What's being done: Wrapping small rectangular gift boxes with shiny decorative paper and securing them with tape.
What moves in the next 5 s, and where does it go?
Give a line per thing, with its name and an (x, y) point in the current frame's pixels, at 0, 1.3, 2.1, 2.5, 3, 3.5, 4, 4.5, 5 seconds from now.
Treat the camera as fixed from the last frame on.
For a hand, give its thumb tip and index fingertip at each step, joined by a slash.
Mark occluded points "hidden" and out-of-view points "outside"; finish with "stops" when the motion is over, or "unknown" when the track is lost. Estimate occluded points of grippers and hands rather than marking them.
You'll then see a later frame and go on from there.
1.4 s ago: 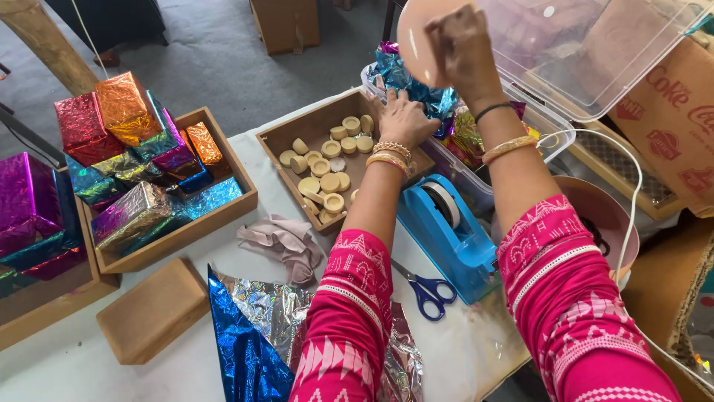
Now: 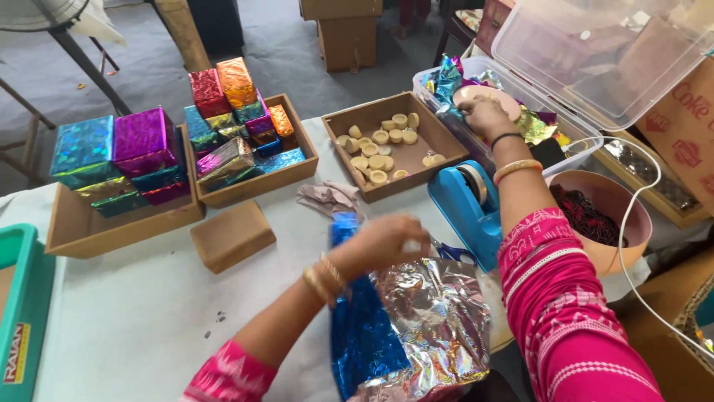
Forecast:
pink round lid: (489, 103) (472, 119) stops
blue and silver foil sheet: (407, 318) (365, 324) (307, 331) (310, 334) (294, 326) (285, 339) (290, 308) (281, 301) (281, 290)
brown rectangular box: (233, 234) (233, 234) (233, 234) (233, 234) (233, 234) (221, 244) (233, 247) (252, 192) (211, 239)
left hand: (427, 255)/(424, 251) (269, 331)/(275, 309) (189, 304)/(189, 294) (276, 294)/(273, 272) (251, 292)/(251, 282) (254, 301)/(261, 278) (270, 300)/(267, 285) (256, 281)/(221, 279) (232, 277)/(214, 277)
right hand: (467, 117)/(455, 108) (339, 161)/(341, 168) (266, 265)/(254, 263) (242, 273)/(229, 267) (258, 230)/(259, 222) (243, 241)/(242, 201) (250, 258)/(242, 213) (265, 203)/(255, 161) (230, 255)/(195, 215)

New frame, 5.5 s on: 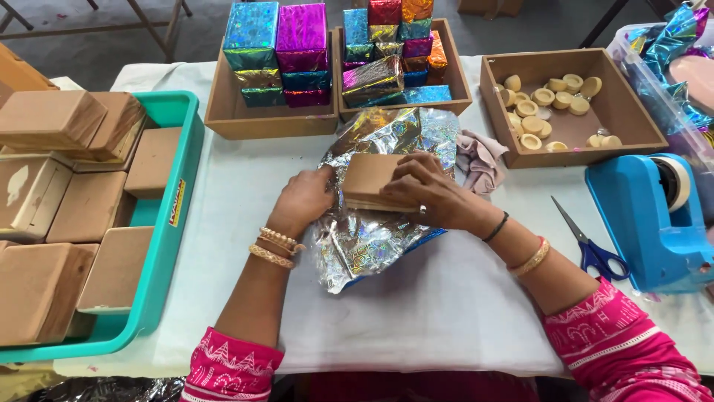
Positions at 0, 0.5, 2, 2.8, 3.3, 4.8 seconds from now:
blue and silver foil sheet: (379, 212) (384, 208) (388, 211) (384, 218) (385, 218) (400, 207)
brown rectangular box: (377, 181) (395, 181) (402, 179) (409, 190) stops
left hand: (326, 191)/(328, 179) (380, 210)/(378, 152) (380, 214)/(376, 152) (370, 184)/(360, 156) (382, 162)/(387, 127) (350, 197)/(364, 187)
right hand: (403, 205)/(382, 188) (437, 155)/(453, 153) (448, 197)/(455, 203) (453, 203)/(447, 190) (454, 191)/(460, 184) (423, 190)/(419, 177)

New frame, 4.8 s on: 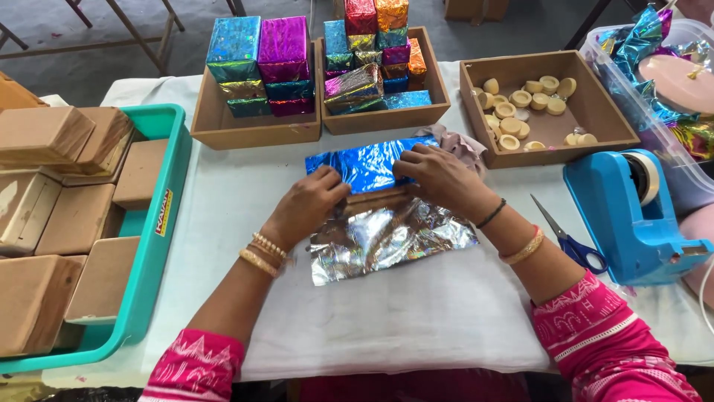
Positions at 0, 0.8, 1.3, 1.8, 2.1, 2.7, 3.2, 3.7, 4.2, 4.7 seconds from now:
brown rectangular box: (375, 185) (375, 185) (375, 185) (380, 168) (381, 167) (382, 178) stops
left hand: (333, 200)/(346, 189) (356, 192)/(357, 164) (362, 168)/(360, 164) (362, 143)/(359, 140) (363, 144)/(360, 139) (364, 165)/(362, 165) (361, 190)/(356, 192) (355, 210)/(351, 203) (370, 195)/(367, 155) (365, 200)/(366, 159)
right hand: (403, 190)/(399, 178) (403, 188)/(401, 174) (385, 220)/(403, 212) (397, 190)/(401, 136) (397, 191)/(399, 135) (410, 171)/(438, 125) (409, 188)/(401, 172) (406, 193)/(406, 183) (408, 192)/(410, 184) (397, 169)/(402, 157)

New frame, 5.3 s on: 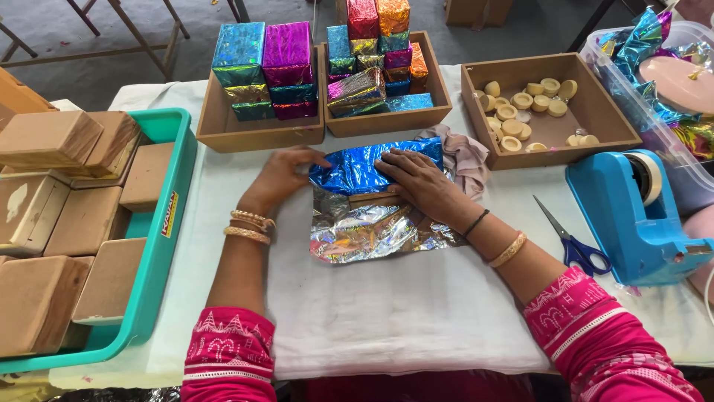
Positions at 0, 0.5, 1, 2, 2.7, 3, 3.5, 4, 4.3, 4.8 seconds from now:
blue and silver foil sheet: (379, 201) (379, 203) (389, 204) (388, 199) (378, 196) (388, 201) (378, 195) (393, 197) (394, 202) (382, 200)
piece of clear tape: hidden hidden hidden hidden hidden (675, 198) (678, 235) (678, 274) (538, 239) (388, 182)
left hand: (317, 180)/(329, 163) (320, 149)/(325, 142) (370, 193)/(367, 154) stops
right hand: (390, 188)/(378, 163) (388, 189)/(377, 164) (399, 188)/(383, 161) (681, 228)/(685, 230) (675, 219)/(687, 229) (701, 213)/(709, 220) (691, 247)/(713, 241) (667, 268)/(684, 270) (537, 238)/(547, 227) (387, 194)/(391, 179)

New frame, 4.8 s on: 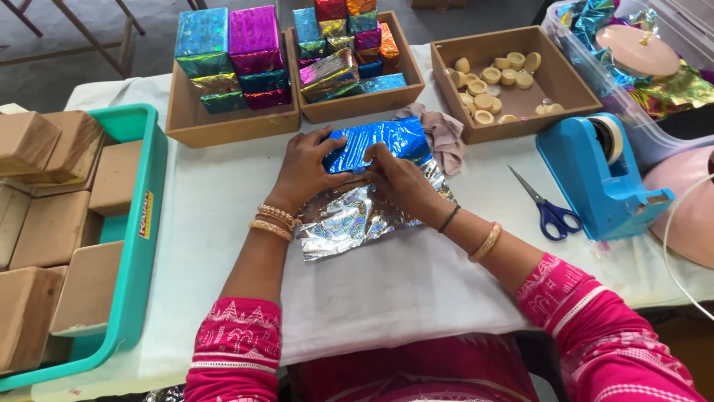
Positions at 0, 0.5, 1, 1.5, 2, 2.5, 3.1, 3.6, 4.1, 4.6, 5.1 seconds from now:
blue and silver foil sheet: (363, 184) (364, 185) (366, 182) (371, 178) (369, 177) (366, 162) (356, 150) (349, 146) (355, 145) (366, 148) (367, 148)
left hand: (347, 178)/(343, 140) (349, 180)/(344, 141) (348, 179)/(343, 139) (348, 180)/(344, 139) (349, 180)/(344, 139) (347, 183)/(346, 142) (323, 185)/(334, 161) (311, 145)/(308, 137) (358, 157)/(367, 145) (362, 156)/(363, 141) (365, 158)/(359, 136)
right hand: (367, 177)/(369, 161) (364, 174)/(370, 158) (372, 172)/(383, 152) (404, 171)/(411, 151) (407, 205)/(391, 188) (392, 145)/(393, 135) (385, 135)/(396, 128) (385, 136)/(394, 130) (384, 138)/(394, 127) (422, 142)/(417, 118) (424, 133)/(424, 116)

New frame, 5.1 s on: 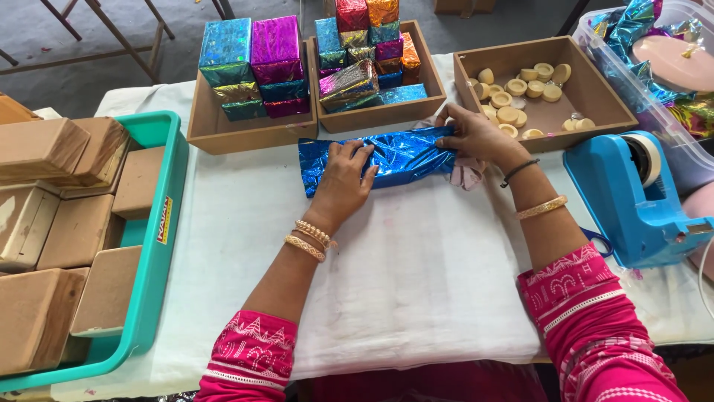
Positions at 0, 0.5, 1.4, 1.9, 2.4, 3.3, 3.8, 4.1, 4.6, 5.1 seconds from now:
left hand: (377, 169)/(372, 147) (376, 169)/(371, 146) (375, 169)/(369, 144) (323, 152)/(303, 145) (317, 195)/(312, 189) (363, 171)/(357, 142) (364, 172)/(361, 145) (363, 171)/(362, 143) (353, 169)/(354, 141) (354, 169)/(354, 140)
right hand: (437, 145)/(438, 127) (444, 176)/(428, 128) (384, 152)/(375, 148) (382, 159)/(367, 142) (374, 161)/(367, 142) (381, 154)/(370, 139) (414, 131)/(401, 117) (510, 153)/(505, 139) (676, 232)/(676, 226) (660, 211)/(674, 209)

